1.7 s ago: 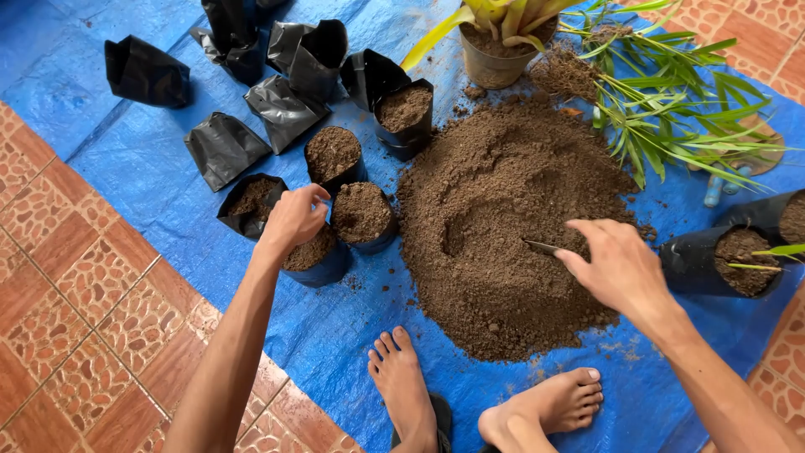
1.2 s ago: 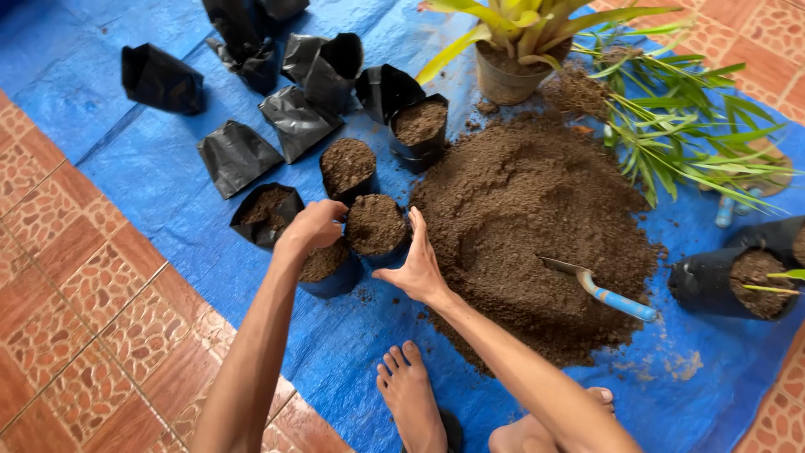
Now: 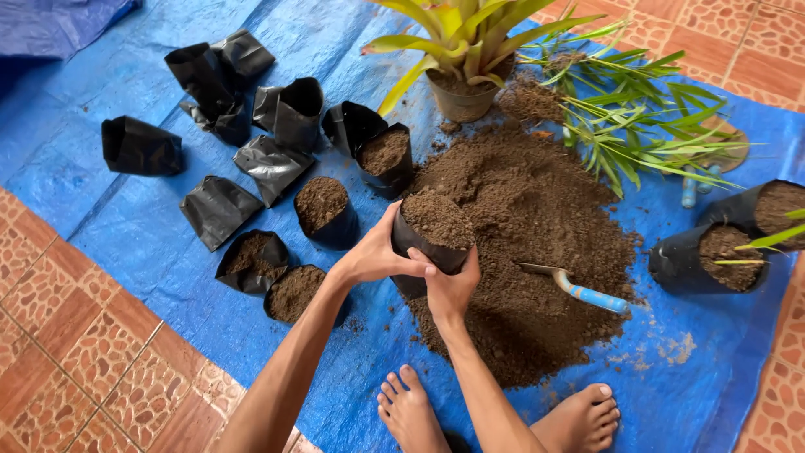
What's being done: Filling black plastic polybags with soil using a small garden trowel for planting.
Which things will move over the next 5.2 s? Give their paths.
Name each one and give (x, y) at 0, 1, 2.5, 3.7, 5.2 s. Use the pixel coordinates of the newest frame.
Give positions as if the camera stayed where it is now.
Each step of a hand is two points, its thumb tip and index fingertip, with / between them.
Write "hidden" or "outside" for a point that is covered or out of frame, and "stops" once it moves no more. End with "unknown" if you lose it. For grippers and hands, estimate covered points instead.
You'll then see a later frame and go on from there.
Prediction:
black plastic polybag: (431, 239) (629, 258) (639, 224) stops
left hand: (435, 271)/(417, 197) (628, 270)/(620, 245) (622, 214)/(633, 212) stops
right hand: (405, 248)/(454, 228) (634, 284)/(631, 220) (634, 232)/(646, 210) stops

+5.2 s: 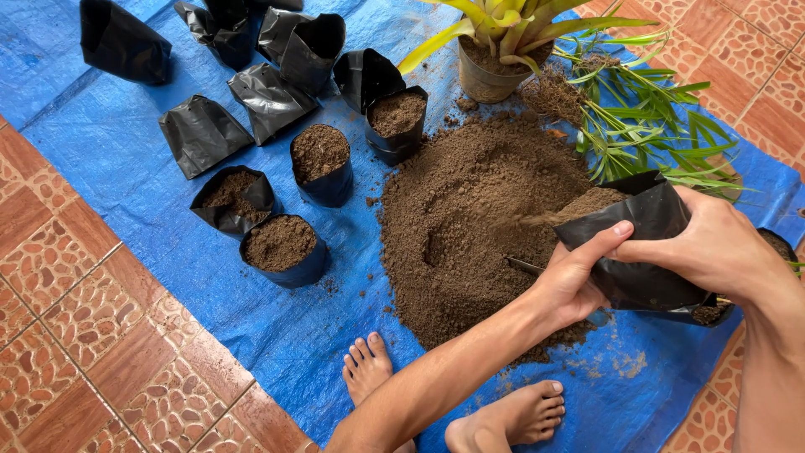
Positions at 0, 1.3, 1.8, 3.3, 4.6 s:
black plastic polybag: (631, 242) (640, 253) (642, 254) (636, 247) (633, 252)
right hand: (625, 250)/(645, 228) (633, 261)/(654, 241) (635, 259)/(656, 245) (631, 256)/(648, 240) (624, 263)/(650, 241)

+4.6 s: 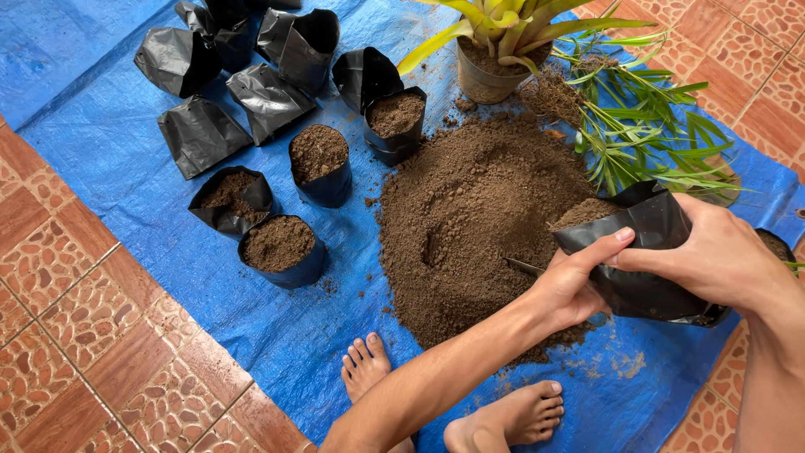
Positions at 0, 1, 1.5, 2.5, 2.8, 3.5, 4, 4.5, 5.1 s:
black plastic polybag: (634, 252) (599, 262) (616, 255) (673, 238) (689, 236) (725, 224) (712, 220) (714, 217) (690, 215)
left hand: (621, 236)/(632, 241) (561, 236)/(586, 245) (583, 224)/(602, 245) (630, 206)/(638, 229) (642, 196)/(651, 221) (691, 237)/(695, 226) (546, 332)/(544, 336) (506, 257)/(504, 259) (480, 187)/(470, 194)
right hand: (625, 262)/(651, 241) (579, 269)/(614, 250) (596, 258)/(623, 245) (673, 269)/(701, 240) (651, 303)/(780, 246) (719, 277)/(751, 227) (695, 265)/(736, 231) (693, 256)/(789, 209) (662, 253)/(766, 208)

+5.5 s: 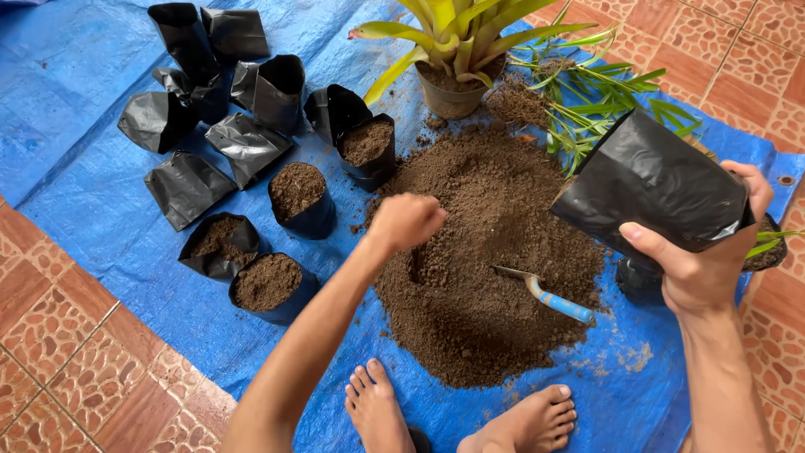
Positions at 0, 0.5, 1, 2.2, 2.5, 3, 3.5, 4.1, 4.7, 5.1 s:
black plastic polybag: (654, 189) (662, 180) (663, 174) (655, 181) (652, 185) (623, 181) (668, 195) (649, 216) (643, 221) (669, 228)
garden trowel with blue handle: (540, 292) (529, 280) (433, 230) (426, 224) (424, 230) stops
left hand: (436, 211)/(424, 224) (578, 287)/(561, 295) (426, 192)/(429, 214) (429, 185)/(427, 205) (421, 192)/(420, 212) stops
right hand: (635, 230)/(723, 169) (641, 217)/(739, 161) (628, 215)/(739, 152) (641, 225)/(717, 172) (634, 225)/(719, 168) (602, 218)/(686, 157) (656, 246)/(725, 174) (635, 258)/(704, 186) (632, 262)/(692, 195) (662, 268)/(721, 202)

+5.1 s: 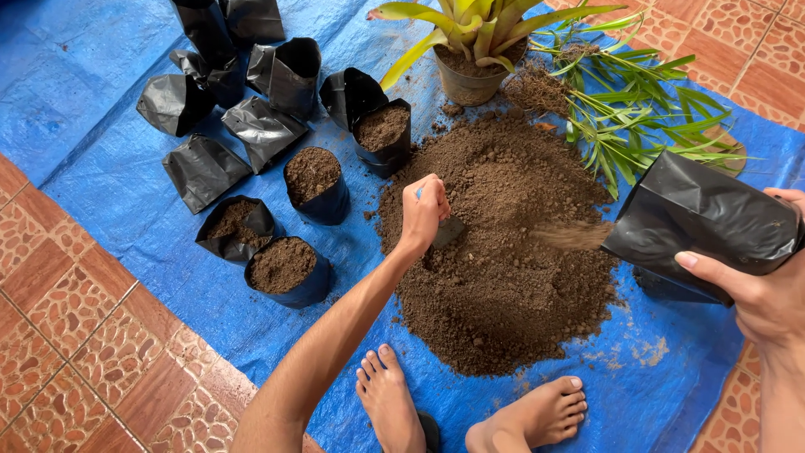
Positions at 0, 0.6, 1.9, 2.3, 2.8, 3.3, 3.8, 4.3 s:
black plastic polybag: (702, 220) (647, 214) (643, 135) (600, 115) (601, 116) (651, 144) (661, 162) (648, 174)
right hand: (692, 263)/(761, 194) (636, 259)/(695, 177) (623, 164)/(707, 100) (582, 147)/(654, 80) (583, 148)/(655, 82) (629, 170)/(711, 107) (643, 192)/(723, 129) (633, 202)/(706, 145)

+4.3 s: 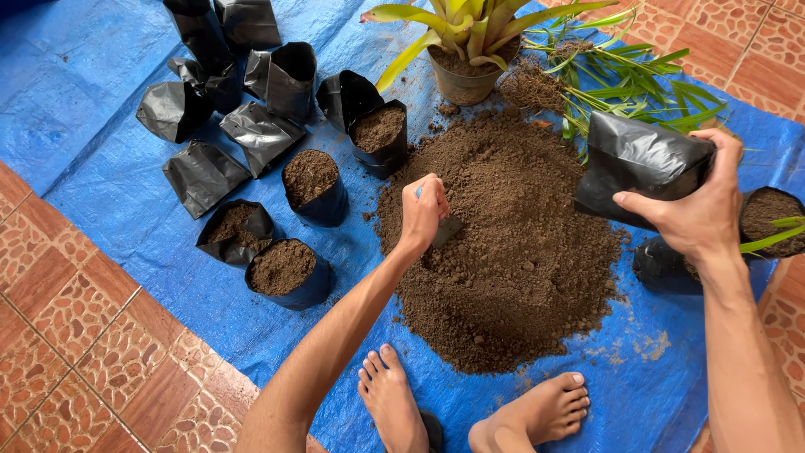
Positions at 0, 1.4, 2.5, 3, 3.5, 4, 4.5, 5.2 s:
black plastic polybag: (642, 167) (575, 134) (613, 123) (622, 133) (630, 150) (622, 145) (625, 145) (630, 151)
right hand: (628, 196)/(698, 136) (564, 167)/(623, 98) (595, 156)/(669, 93) (604, 170)/(677, 104) (616, 188)/(693, 118) (604, 186)/(680, 113) (610, 188)/(687, 115) (614, 191)/(691, 120)

